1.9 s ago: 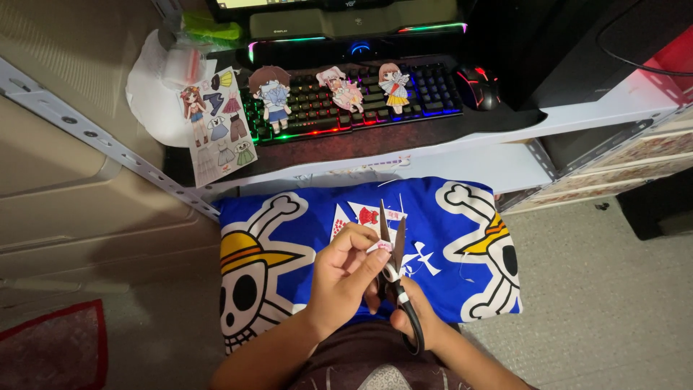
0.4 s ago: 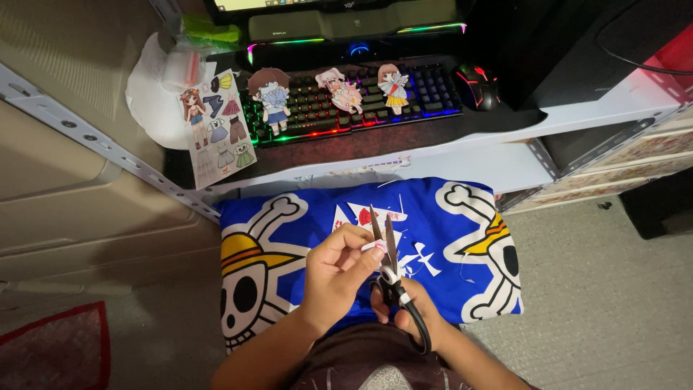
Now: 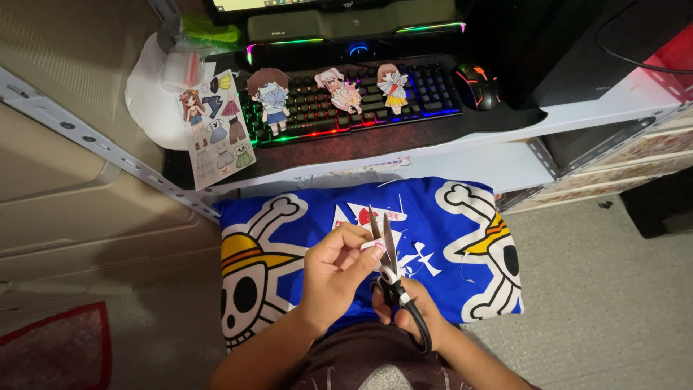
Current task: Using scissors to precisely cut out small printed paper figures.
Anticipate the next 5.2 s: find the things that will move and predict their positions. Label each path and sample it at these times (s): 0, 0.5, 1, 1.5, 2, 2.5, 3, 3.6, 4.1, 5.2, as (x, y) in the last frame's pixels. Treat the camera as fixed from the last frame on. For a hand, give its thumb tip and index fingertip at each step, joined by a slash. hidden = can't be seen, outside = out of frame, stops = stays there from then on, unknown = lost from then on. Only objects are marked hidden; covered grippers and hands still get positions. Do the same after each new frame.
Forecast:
small pink paper cutout: (375, 245) (376, 245) (378, 247) (379, 246) (381, 242) (378, 240) (377, 239) (380, 241) (382, 244) (388, 250)
right hand: (401, 317)/(384, 306) (404, 317)/(388, 317) (406, 322)/(384, 313) (406, 320)/(386, 312) (406, 320)/(388, 312) (407, 322)/(383, 312) (408, 321)/(391, 316) (412, 325)/(389, 310) (412, 324)/(396, 316) (419, 322)/(387, 312)

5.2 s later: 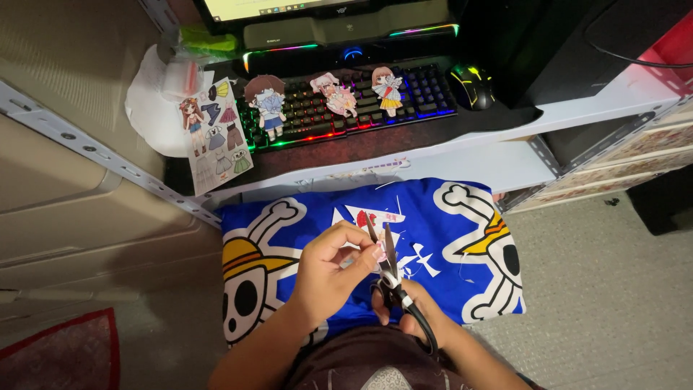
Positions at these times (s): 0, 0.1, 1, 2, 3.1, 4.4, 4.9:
black-handled scissors: (391, 281) (392, 279) (395, 275) (394, 273) (392, 272) (401, 249) (378, 271)
small pink paper cutout: (380, 251) (383, 252) (385, 254) (387, 254) (388, 253) (360, 239) (361, 227)
left hand: (378, 249)/(374, 257) (380, 251)/(374, 259) (385, 257)/(373, 265) (387, 259)/(370, 272) (384, 257)/(378, 264) (357, 244)/(356, 228) (359, 237)/(352, 218)
right hand: (411, 322)/(382, 313) (412, 321)/(377, 309) (417, 314)/(378, 308) (408, 311)/(378, 311) (403, 309)/(382, 313) (363, 285)/(368, 275) (380, 313)/(359, 294)

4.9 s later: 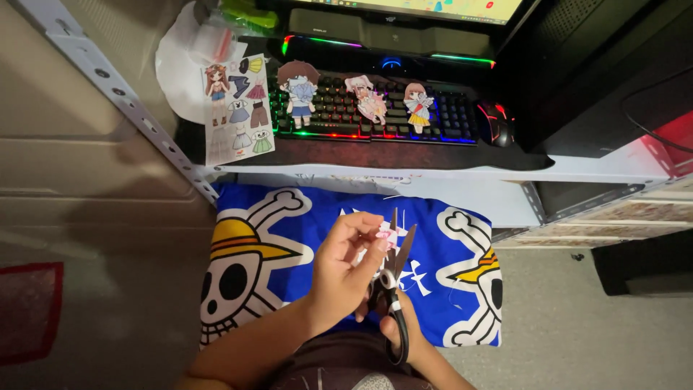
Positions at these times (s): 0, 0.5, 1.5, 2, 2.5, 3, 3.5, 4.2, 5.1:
black-handled scissors: (389, 281) (390, 277) (393, 278) (393, 278) (394, 280) (456, 261) (417, 265) (388, 283) (388, 282)
small pink paper cutout: (386, 234) (387, 239) (391, 244) (394, 246) (398, 249) (395, 272) (385, 251) stops
left hand: (382, 243)/(378, 223) (382, 246)/(382, 229) (387, 252)/(387, 236) (388, 252)/(390, 241) (391, 255)/(393, 242) (394, 266)/(399, 250) (380, 254)/(376, 247) (386, 255)/(382, 242) (388, 255)/(383, 243)
right hand: (388, 323)/(363, 299) (386, 320)/(367, 306) (390, 320)/(364, 273) (391, 319)/(364, 281) (392, 316)/(368, 291) (401, 283)/(407, 268) (396, 307)/(377, 285) (387, 330)/(364, 304) (389, 324)/(363, 311)

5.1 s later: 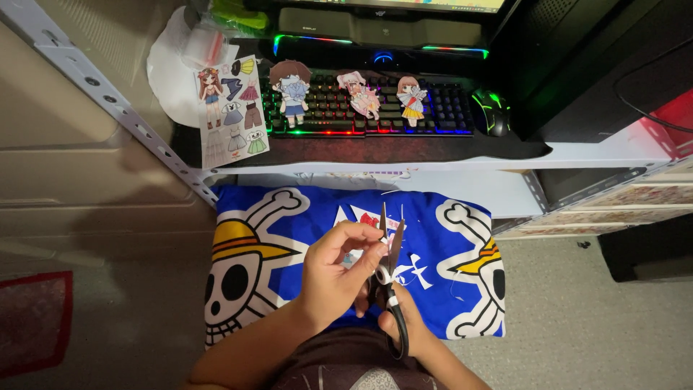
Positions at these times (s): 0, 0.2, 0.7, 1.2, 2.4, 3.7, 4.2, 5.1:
small pink paper cutout: (384, 243) (386, 243) (386, 243) (387, 248) (389, 256) stops
left hand: (383, 249)/(378, 238) (383, 247)/(379, 239) (381, 248)/(380, 238) (384, 249)/(382, 241) (386, 256)/(385, 246) (389, 248)/(383, 253) (387, 251)/(380, 260) (386, 252)/(378, 263)

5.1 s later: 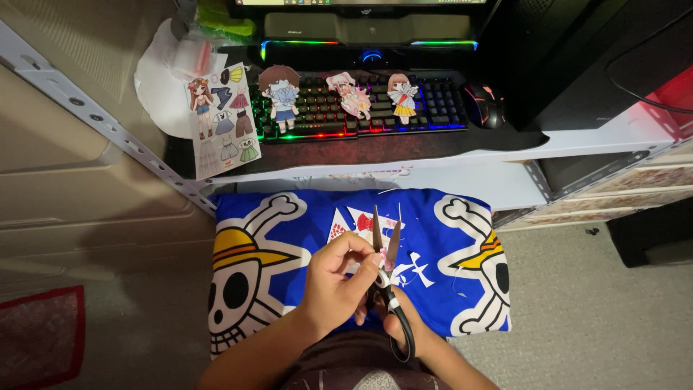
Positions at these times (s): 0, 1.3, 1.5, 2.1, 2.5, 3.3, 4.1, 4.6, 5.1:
black-handled scissors: (383, 280) (384, 280) (384, 280) (386, 286) (433, 264) (437, 236) (450, 231) (420, 247) (406, 257)
small pink paper cutout: (382, 260) (387, 261) (388, 261) (390, 271) (352, 240) hidden hidden hidden hidden
partly cut paper sheet with colorful dresses: (363, 229) (363, 229) (363, 229) (363, 229) (363, 229) (363, 229) (372, 206) (372, 203) (366, 187)
left hand: (379, 256)/(372, 267) (377, 255)/(372, 266) (379, 256)/(372, 266) (381, 262)/(375, 272) (350, 234)/(352, 232) (394, 194)/(384, 197) (332, 208)/(332, 186) (330, 208)/(320, 174) (327, 199)/(326, 182)
right hand: (394, 323)/(359, 314) (389, 320)/(365, 323) (389, 319)/(364, 323) (390, 324)/(372, 322) (408, 285)/(409, 280) (417, 247)/(413, 253) (429, 248)/(425, 245) (414, 279)/(399, 275) (401, 283)/(389, 271)

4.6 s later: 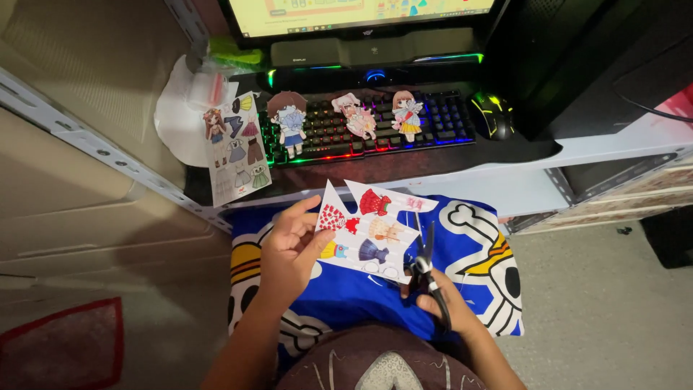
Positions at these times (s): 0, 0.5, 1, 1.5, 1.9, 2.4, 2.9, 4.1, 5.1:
black-handled scissors: (423, 266) (409, 278) (401, 277) (401, 274) (389, 273) (392, 266) (391, 266) (392, 267) (395, 272)
partly cut paper sheet with colorful dresses: (368, 231) (361, 216) (352, 197) (358, 194) (376, 199) (371, 201) (370, 202) (370, 203) (369, 210)
left hand: (329, 234)/(319, 201) (325, 226)/(324, 210) (317, 219)/(313, 200) (337, 233)/(323, 203) (357, 246)/(339, 212) (363, 253)/(337, 220) (363, 254)/(336, 223) (363, 257)/(335, 225) (356, 264)/(338, 223)
right hand: (417, 300)/(404, 294) (404, 305)/(393, 291) (397, 309)/(387, 289) (401, 309)/(384, 288) (390, 310)/(375, 291) (396, 299)/(375, 291) (395, 300)/(372, 287) (396, 301)/(382, 300) (405, 308)/(397, 310)

